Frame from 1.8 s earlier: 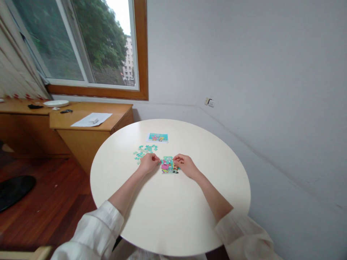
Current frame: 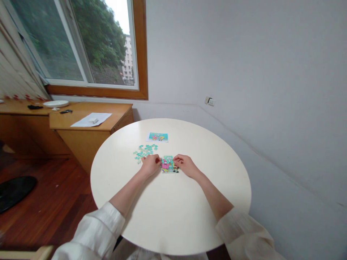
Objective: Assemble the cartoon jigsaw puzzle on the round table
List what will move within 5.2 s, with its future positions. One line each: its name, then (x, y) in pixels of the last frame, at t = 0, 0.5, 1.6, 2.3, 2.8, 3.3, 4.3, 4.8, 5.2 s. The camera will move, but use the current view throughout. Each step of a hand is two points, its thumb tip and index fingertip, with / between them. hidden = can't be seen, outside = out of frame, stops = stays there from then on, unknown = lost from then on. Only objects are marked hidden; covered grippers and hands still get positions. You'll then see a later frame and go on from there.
left hand: (160, 162)/(160, 164) (158, 163)/(159, 165) (156, 160)/(158, 161) (157, 159)/(157, 160) (157, 159)/(157, 160) (156, 157)/(158, 157) (158, 158)/(159, 158) (142, 149)/(145, 149) (145, 154)/(150, 152)
right hand: (174, 162)/(173, 162) (174, 163)/(172, 163) (175, 159)/(174, 159) (178, 157)/(177, 157) (182, 157)/(181, 160) (182, 157)/(183, 163) (182, 157)/(183, 164) (186, 155)/(185, 161) (184, 158)/(185, 164)

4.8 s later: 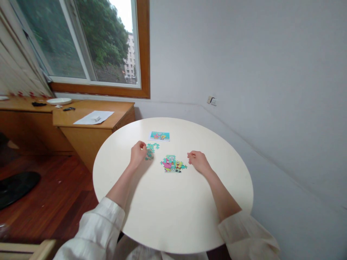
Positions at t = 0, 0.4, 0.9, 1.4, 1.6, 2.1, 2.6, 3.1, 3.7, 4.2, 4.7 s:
small turquoise jigsaw piece: hidden hidden hidden hidden hidden hidden hidden (153, 153) (158, 153) (171, 159) (180, 155)
left hand: (144, 147)/(147, 146) (147, 151)/(151, 150) (148, 153)/(151, 154) (155, 154)/(151, 151) (154, 153)/(153, 150) (158, 155)/(155, 149) (154, 154)/(153, 151) (150, 155)/(154, 157) (159, 153)/(160, 154) (175, 162)/(170, 161) (171, 159)/(167, 159)
right hand: (188, 154)/(188, 160) (186, 156)/(187, 162) (186, 156)/(187, 162) (184, 158)/(184, 164) (184, 158)/(184, 164) (183, 159)/(183, 165) (183, 159)/(183, 165) (183, 158)/(183, 164) (182, 155)/(181, 158) (172, 162)/(169, 160) (179, 156)/(179, 156)

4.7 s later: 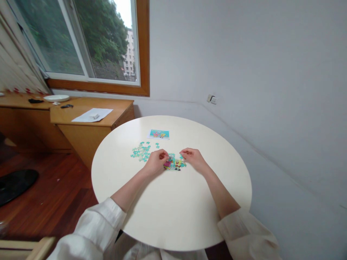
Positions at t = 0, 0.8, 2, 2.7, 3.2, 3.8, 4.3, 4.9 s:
small turquoise jigsaw piece: (181, 154) (183, 160) (183, 161) stops
left hand: (172, 158)/(168, 158) (170, 165)/(166, 161) (169, 165)/(165, 163) (160, 154)/(159, 156) (152, 144)/(149, 146) (140, 140)/(137, 143) (137, 141)/(139, 141) (143, 151)/(147, 149)
right hand: (180, 154)/(180, 155) (183, 160)/(182, 160) (183, 161)/(183, 154) (199, 143)/(202, 147) unknown

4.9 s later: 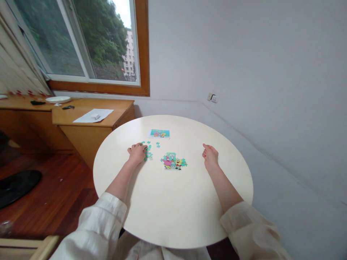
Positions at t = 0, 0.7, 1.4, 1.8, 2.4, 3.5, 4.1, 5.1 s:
small turquoise jigsaw piece: hidden hidden hidden hidden (145, 157) (165, 155) (174, 156) (185, 153)
left hand: (143, 150)/(147, 147) (146, 150)/(149, 147) (146, 150)/(147, 149) (141, 144)/(141, 146) (145, 161)/(145, 158) (169, 158)/(164, 155) (173, 158)/(169, 157) (172, 167)/(176, 162)
right hand: (202, 144)/(205, 147) (186, 150)/(187, 150) (182, 163)/(179, 155) (183, 157)/(181, 153) (184, 156)/(182, 153) (181, 152)/(178, 152) (175, 158)/(171, 154) (185, 153)/(183, 152)

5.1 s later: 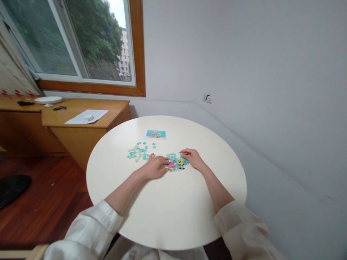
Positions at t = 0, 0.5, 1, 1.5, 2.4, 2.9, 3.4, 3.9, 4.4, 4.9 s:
left hand: (168, 170)/(172, 164) (168, 171)/(172, 164) (168, 171)/(172, 164) (164, 161)/(167, 163) (161, 159)/(164, 161) (163, 160)/(164, 161) (161, 159)/(164, 161) (145, 150)/(149, 150) (141, 153)/(144, 151) (141, 152)/(143, 150)
right hand: (181, 155)/(179, 154) (181, 156)/(178, 154) (181, 157)/(180, 151) (187, 154)/(184, 153) (187, 156)/(183, 156) stops

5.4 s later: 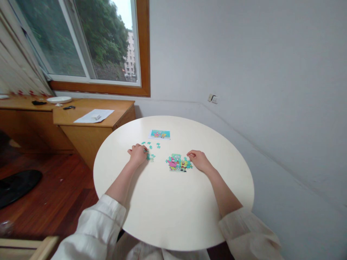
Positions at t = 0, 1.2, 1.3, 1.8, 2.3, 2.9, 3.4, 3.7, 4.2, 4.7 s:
small turquoise jigsaw piece: (147, 152) (149, 149) (149, 148) (149, 145) (151, 144) stops
left hand: (146, 152)/(147, 151) (148, 151)/(151, 150) (150, 150)/(151, 150) (151, 145)/(151, 148) (152, 144)/(153, 145) (155, 143)/(154, 140) (156, 142)/(153, 141) (154, 141)/(153, 141) (153, 141)/(152, 141) (152, 142)/(150, 142)

